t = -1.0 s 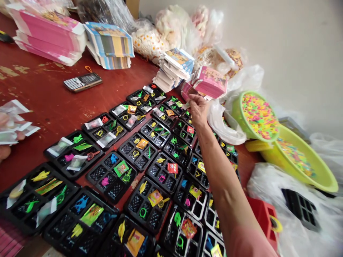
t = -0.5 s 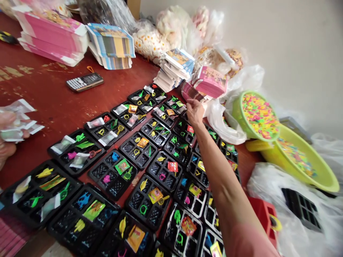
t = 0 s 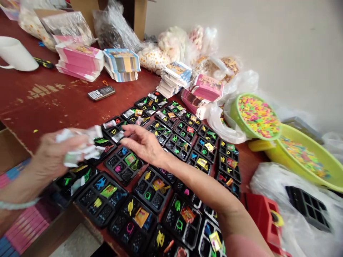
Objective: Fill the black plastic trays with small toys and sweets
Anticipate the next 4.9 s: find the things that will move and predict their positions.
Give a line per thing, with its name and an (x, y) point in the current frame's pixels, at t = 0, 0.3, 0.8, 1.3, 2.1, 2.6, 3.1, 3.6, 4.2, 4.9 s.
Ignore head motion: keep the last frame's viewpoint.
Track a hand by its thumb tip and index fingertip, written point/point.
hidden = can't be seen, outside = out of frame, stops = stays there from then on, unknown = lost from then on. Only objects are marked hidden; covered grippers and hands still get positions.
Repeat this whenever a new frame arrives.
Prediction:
bunch of small white sachets: hidden (113, 158) (128, 154) (133, 164) (133, 141) (116, 143) (104, 145) (110, 150) (109, 155) (106, 166)
small clear sweet sachet: hidden (127, 143) (173, 120) (169, 121) stops
small clear sweet sachet: hidden hidden hidden (142, 149) (145, 125) (155, 126) (154, 126) stops
small clear sweet sachet: hidden hidden hidden hidden hidden hidden (138, 135) (161, 136) hidden hidden
right hand: (124, 138)/(122, 129) (124, 143)/(125, 145) (177, 118)/(175, 118) (140, 153)/(136, 152) (143, 126)/(143, 123) (151, 128)/(149, 124) (141, 131)/(144, 132) (165, 134)/(166, 133) (136, 144)/(138, 144) (131, 149)/(127, 146)

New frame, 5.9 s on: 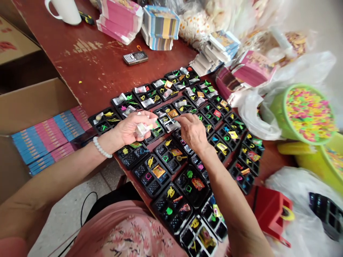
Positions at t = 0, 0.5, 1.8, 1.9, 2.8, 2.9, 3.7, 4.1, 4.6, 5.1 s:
bunch of small white sachets: (144, 128) (135, 128) (113, 125) (109, 125) (108, 135) (95, 131) (104, 145) (105, 142) (116, 140) (118, 149)
small clear sweet sachet: (175, 125) hidden hidden hidden hidden hidden (167, 125) stops
small clear sweet sachet: hidden (151, 123) (140, 122) stops
small clear sweet sachet: hidden hidden hidden hidden (124, 124) (129, 125) (135, 123) (135, 123) hidden hidden
small clear sweet sachet: hidden hidden hidden hidden hidden hidden (119, 136) (128, 131) (131, 155) (129, 160)
left hand: (154, 122)/(154, 117) (144, 117)/(147, 117) (123, 106)/(117, 111) (117, 108)/(114, 112) (116, 119)/(118, 122) (102, 118)/(107, 117) (114, 140)/(114, 138) (114, 138)/(114, 140) (117, 137)/(122, 136) (133, 136)/(130, 135)
right hand: (180, 122)/(173, 119) (158, 122)/(157, 123) (155, 124)/(156, 123) (156, 128)/(156, 129) (123, 125)/(126, 126) (127, 125)/(130, 125) (122, 135)/(122, 135) (127, 132)/(130, 133) (134, 154)/(133, 155) (118, 157)/(113, 153)

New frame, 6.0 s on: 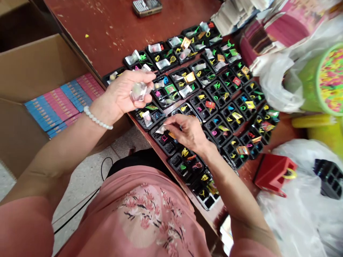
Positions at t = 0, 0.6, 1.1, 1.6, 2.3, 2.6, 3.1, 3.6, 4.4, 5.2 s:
bunch of small white sachets: (139, 91) (163, 114) (161, 114) (177, 118) (168, 98) (171, 100) (176, 107) (185, 104) (184, 96) (195, 88)
small clear sweet sachet: hidden (168, 118) (172, 146) stops
left hand: (157, 77)/(152, 78) (182, 99)/(176, 104) (172, 110)/(176, 104) (189, 112)/(190, 107) (178, 90)/(180, 79) (179, 94)/(180, 82) (189, 104)/(192, 93) (192, 103)/(192, 90) (198, 105)/(197, 94) (198, 89)/(195, 82)
right hand: (165, 123)/(164, 125) (169, 118)/(169, 116) (178, 146)/(177, 146) (174, 130)/(175, 124) (187, 104)/(187, 106) (186, 107)/(186, 103) (180, 119)/(171, 111) (199, 130)/(191, 126) (206, 101)/(205, 96) (205, 98)/(203, 98)

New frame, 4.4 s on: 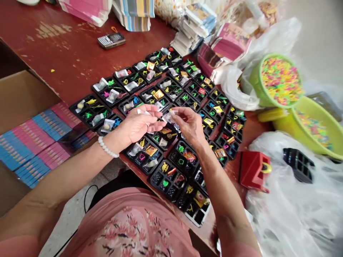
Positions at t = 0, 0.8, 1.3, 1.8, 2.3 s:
bunch of small white sachets: (147, 114) (156, 106) (156, 110) (149, 119) (167, 123)
left hand: (161, 120)/(160, 110) (158, 107)/(155, 101) (159, 112)/(157, 106) (161, 116)/(160, 111) (177, 132)/(174, 118)
right hand: (170, 115)/(170, 110) (173, 110)/(173, 111) (174, 109)/(174, 107) (188, 116)/(186, 115) (175, 123)/(171, 119)

